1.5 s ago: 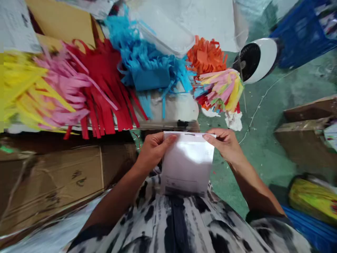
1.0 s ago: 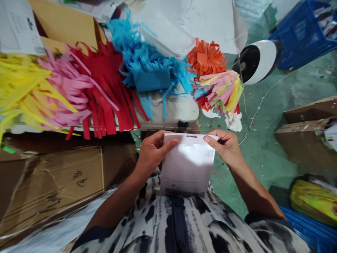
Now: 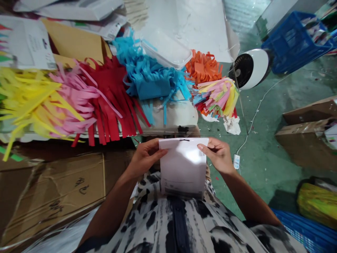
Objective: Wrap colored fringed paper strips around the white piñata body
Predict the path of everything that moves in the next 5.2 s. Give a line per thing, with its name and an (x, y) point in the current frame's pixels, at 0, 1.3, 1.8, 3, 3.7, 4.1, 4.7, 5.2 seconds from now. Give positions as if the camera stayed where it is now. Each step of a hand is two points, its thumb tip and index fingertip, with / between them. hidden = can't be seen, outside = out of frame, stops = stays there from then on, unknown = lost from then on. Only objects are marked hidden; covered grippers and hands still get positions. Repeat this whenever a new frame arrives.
left hand: (169, 152)/(171, 146) (175, 147)/(177, 144) (176, 144)/(176, 142) (181, 147)/(180, 148) (181, 146)/(176, 148) (179, 148)/(178, 147) (170, 138)/(172, 136) (170, 140)/(172, 141)
right hand: (199, 146)/(197, 146) (201, 149)/(202, 149) (197, 149)/(198, 149) (197, 149)/(194, 149) (194, 149)/(195, 147) (196, 145)/(195, 148) (197, 140)/(195, 142) (197, 144)/(190, 141)

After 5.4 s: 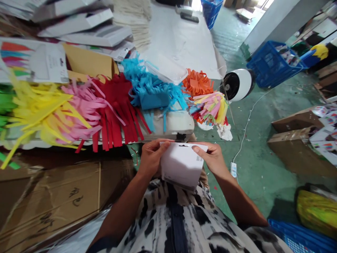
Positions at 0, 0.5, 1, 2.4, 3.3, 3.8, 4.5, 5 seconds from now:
white printed packaging box: (182, 165) (183, 166) (186, 170) (185, 164) (176, 141) (171, 134) (170, 132) (169, 136)
tan sticker backing sheet: (90, 63) (90, 63) (90, 63) (90, 63) (90, 63) (90, 63) (79, 64) (81, 63)
left hand: (170, 143)/(171, 142) (168, 141)/(168, 141) (173, 136)/(177, 139) (170, 136)/(169, 138) (162, 98)/(162, 105) (158, 104)/(160, 110) (115, 70)/(112, 69) (103, 57)/(101, 47)
right hand: (194, 148)/(190, 147) (197, 146)/(193, 153) (207, 140)/(200, 149) (201, 138)/(197, 143) (189, 102)/(191, 112) (179, 98)/(183, 106) (179, 95)/(182, 85) (175, 110)/(172, 102)

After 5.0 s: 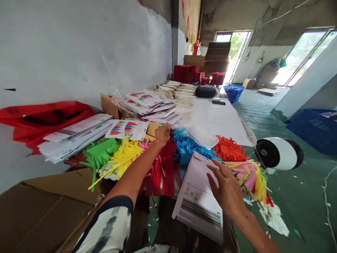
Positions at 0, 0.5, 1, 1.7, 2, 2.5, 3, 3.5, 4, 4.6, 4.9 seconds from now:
tan sticker backing sheet: (155, 131) (212, 145) (248, 193) (277, 229) (316, 219) outside outside outside outside (321, 245) (294, 239)
left hand: (168, 130)/(168, 125) (199, 131)/(201, 118) (236, 174)/(228, 155) (284, 203)/(274, 201) (282, 181)/(270, 175) (296, 187)/(273, 179) (320, 216)/(283, 208) outside/(336, 232) outside/(309, 241) (329, 235)/(293, 235) (303, 220)/(286, 230)
right hand: (210, 174)/(208, 166) (202, 173)/(219, 152) (274, 195)/(269, 184) (318, 218)/(310, 217) outside outside outside outside outside outside (315, 238)/(318, 233)

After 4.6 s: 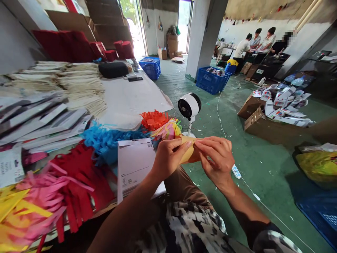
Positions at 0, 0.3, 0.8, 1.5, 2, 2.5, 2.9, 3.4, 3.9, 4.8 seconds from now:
tan sticker backing sheet: (189, 151) (180, 158) (167, 164) (127, 191) (135, 191) (136, 190) (136, 190) (129, 180) (45, 169) (149, 151)
left hand: (190, 143)/(180, 157) (181, 144)/(179, 156) (151, 147)/(154, 158) (129, 165)/(127, 170) (128, 161)/(131, 166) (128, 160)/(130, 166) (128, 161)/(128, 167) (116, 159)/(123, 157) outside/(9, 165) (130, 140)/(133, 142)
right hand: (200, 149)/(196, 145) (189, 149)/(186, 146) (181, 151)/(179, 152) (134, 141)/(140, 141) (132, 144)/(139, 144) (136, 147)/(138, 147) (138, 147)/(135, 140) (143, 147)/(134, 148) (136, 161)/(131, 158) (160, 133)/(160, 132)

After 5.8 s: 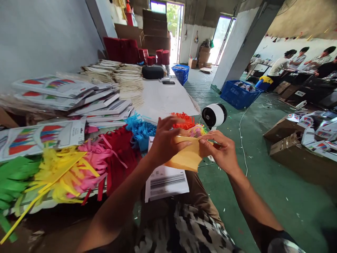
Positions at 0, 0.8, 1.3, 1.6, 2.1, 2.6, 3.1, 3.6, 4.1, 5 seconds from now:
white printed packaging box: (166, 177) (166, 177) (166, 177) (166, 177) (166, 177) (162, 164) (171, 167) (183, 182) (184, 180) (170, 164)
tan sticker backing sheet: (187, 153) (183, 172) (177, 172) (108, 157) (84, 154) (91, 153) stops
left hand: (190, 141)/(189, 134) (187, 145)/(181, 147) (177, 142)/(172, 145) (107, 135)/(104, 130) (82, 136)/(79, 131) (154, 154)/(148, 145) (149, 151)/(144, 139) (160, 161)/(163, 173) (168, 172)/(173, 174) (152, 167)/(152, 173)
right hand: (202, 141)/(199, 140) (194, 149)/(188, 147) (194, 149)/(190, 145) (198, 153)/(193, 147) (183, 164)/(187, 159) (182, 170)/(180, 160) (195, 180)/(186, 168) (208, 154)/(211, 141) (189, 164)/(193, 157) (199, 155)/(197, 154)

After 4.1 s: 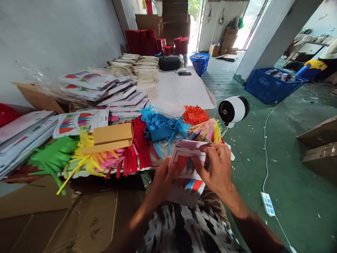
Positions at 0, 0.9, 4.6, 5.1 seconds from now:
white printed packaging box: (187, 172) (175, 154) (178, 153) (187, 156)
multicolored fringed paper bundle: (207, 131) (207, 131) (199, 185) (200, 189)
left hand: (174, 163)/(180, 165) (160, 156)/(160, 161) (164, 152)/(166, 147) (173, 153)/(176, 148)
right hand: (195, 158)/(200, 151) (207, 150)/(206, 149) (194, 184)/(188, 178) (197, 177)/(188, 164)

